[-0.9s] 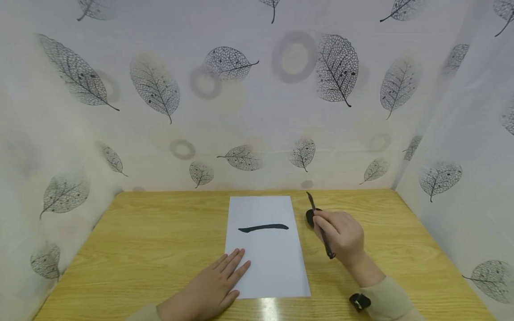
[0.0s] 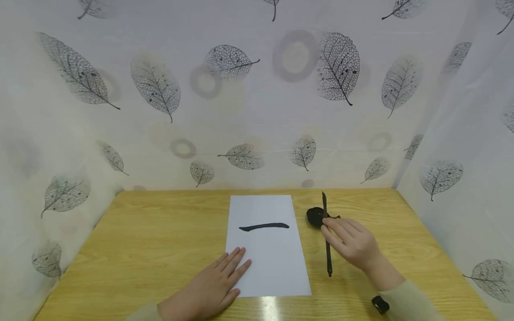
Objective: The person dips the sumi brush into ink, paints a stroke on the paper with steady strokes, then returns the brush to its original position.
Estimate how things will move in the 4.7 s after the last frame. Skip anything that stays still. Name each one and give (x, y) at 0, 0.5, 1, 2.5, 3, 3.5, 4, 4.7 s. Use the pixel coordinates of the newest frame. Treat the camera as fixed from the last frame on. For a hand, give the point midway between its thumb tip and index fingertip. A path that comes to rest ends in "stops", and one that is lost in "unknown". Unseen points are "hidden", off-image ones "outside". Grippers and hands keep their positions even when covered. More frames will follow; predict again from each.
black sumi brush: (327, 234) (334, 239) (335, 242) (338, 247) (337, 249) (338, 251) (340, 251) (343, 251)
right hand: (327, 226) (332, 231) (335, 238) (336, 248) (336, 252) (337, 256) (340, 258) (343, 256)

